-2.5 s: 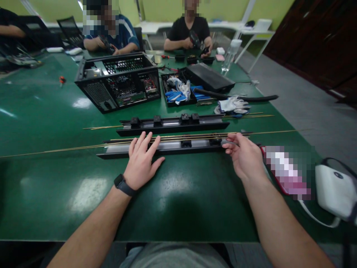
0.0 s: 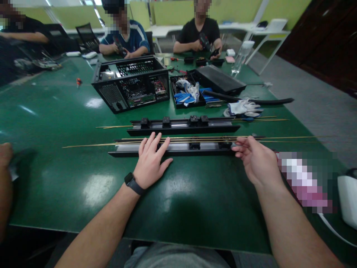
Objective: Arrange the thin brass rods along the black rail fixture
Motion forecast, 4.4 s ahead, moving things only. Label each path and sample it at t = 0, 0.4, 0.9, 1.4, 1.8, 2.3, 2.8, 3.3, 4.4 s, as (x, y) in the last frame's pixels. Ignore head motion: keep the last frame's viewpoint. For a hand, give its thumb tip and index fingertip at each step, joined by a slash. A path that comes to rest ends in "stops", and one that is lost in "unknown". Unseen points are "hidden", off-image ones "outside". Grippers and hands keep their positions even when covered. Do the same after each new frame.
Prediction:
right hand: (246, 131)/(242, 139) (245, 132)/(242, 139) (246, 132)/(242, 139) (250, 133)/(247, 139) (252, 134)/(252, 139) (251, 134)/(250, 139) (251, 133)/(251, 138) (250, 133)/(251, 139) (253, 139)/(252, 140)

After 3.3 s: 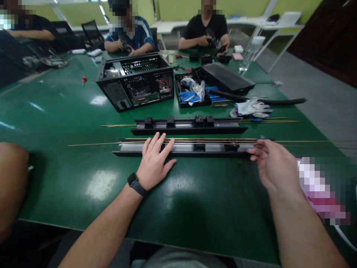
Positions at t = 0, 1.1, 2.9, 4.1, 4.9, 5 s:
left hand: (171, 157)/(174, 140) (170, 158)/(175, 140) (176, 162)/(180, 143) stops
right hand: (258, 135)/(260, 142) (262, 141)/(260, 142) (257, 139)/(258, 142) (254, 138)/(257, 141) (254, 140)/(254, 141) (253, 139)/(252, 142)

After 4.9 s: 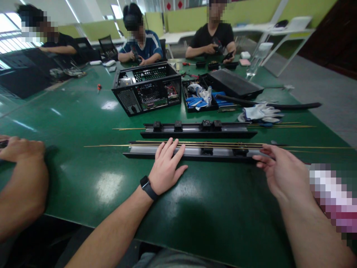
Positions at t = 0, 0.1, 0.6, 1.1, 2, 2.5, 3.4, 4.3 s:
right hand: (264, 144)/(264, 146) (263, 143)/(263, 147) (258, 142)/(257, 147) (262, 141)/(262, 146) (258, 142)/(255, 147) stops

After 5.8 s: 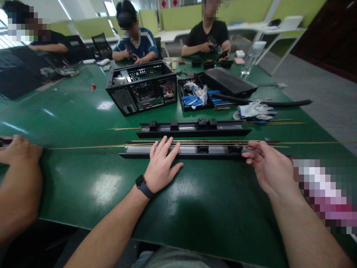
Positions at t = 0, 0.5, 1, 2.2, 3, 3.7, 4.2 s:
thin brass rods: (195, 143) (196, 143) (195, 143) (201, 137) (202, 135) (203, 135) (205, 138)
left hand: (177, 161)/(181, 143) (176, 160)/(180, 143) (176, 160)/(180, 143) (177, 147)/(185, 137) (187, 148)/(188, 131) (185, 150)/(189, 137) (189, 154)/(192, 141)

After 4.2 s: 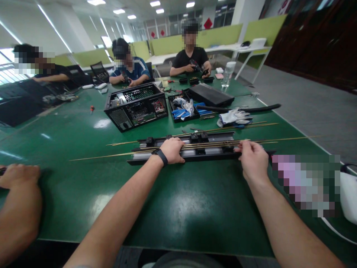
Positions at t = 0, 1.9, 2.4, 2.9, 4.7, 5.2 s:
thin brass rods: (195, 145) (193, 148) (192, 149) (194, 150) (195, 150) (189, 149)
left hand: (182, 161)/(183, 148) (180, 164)/(183, 148) (183, 167)/(181, 149) (184, 168)/(182, 149) (180, 167)/(178, 151) (184, 168)/(179, 151)

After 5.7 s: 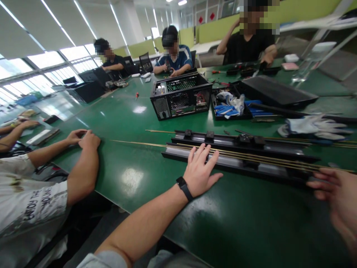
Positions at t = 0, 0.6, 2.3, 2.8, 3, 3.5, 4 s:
thin brass rods: (231, 155) (237, 156) (235, 155) (235, 155) (236, 155) (236, 155) (239, 157)
right hand: (323, 166)/(326, 173) (329, 169)/(325, 172) (333, 171)/(324, 170) unknown

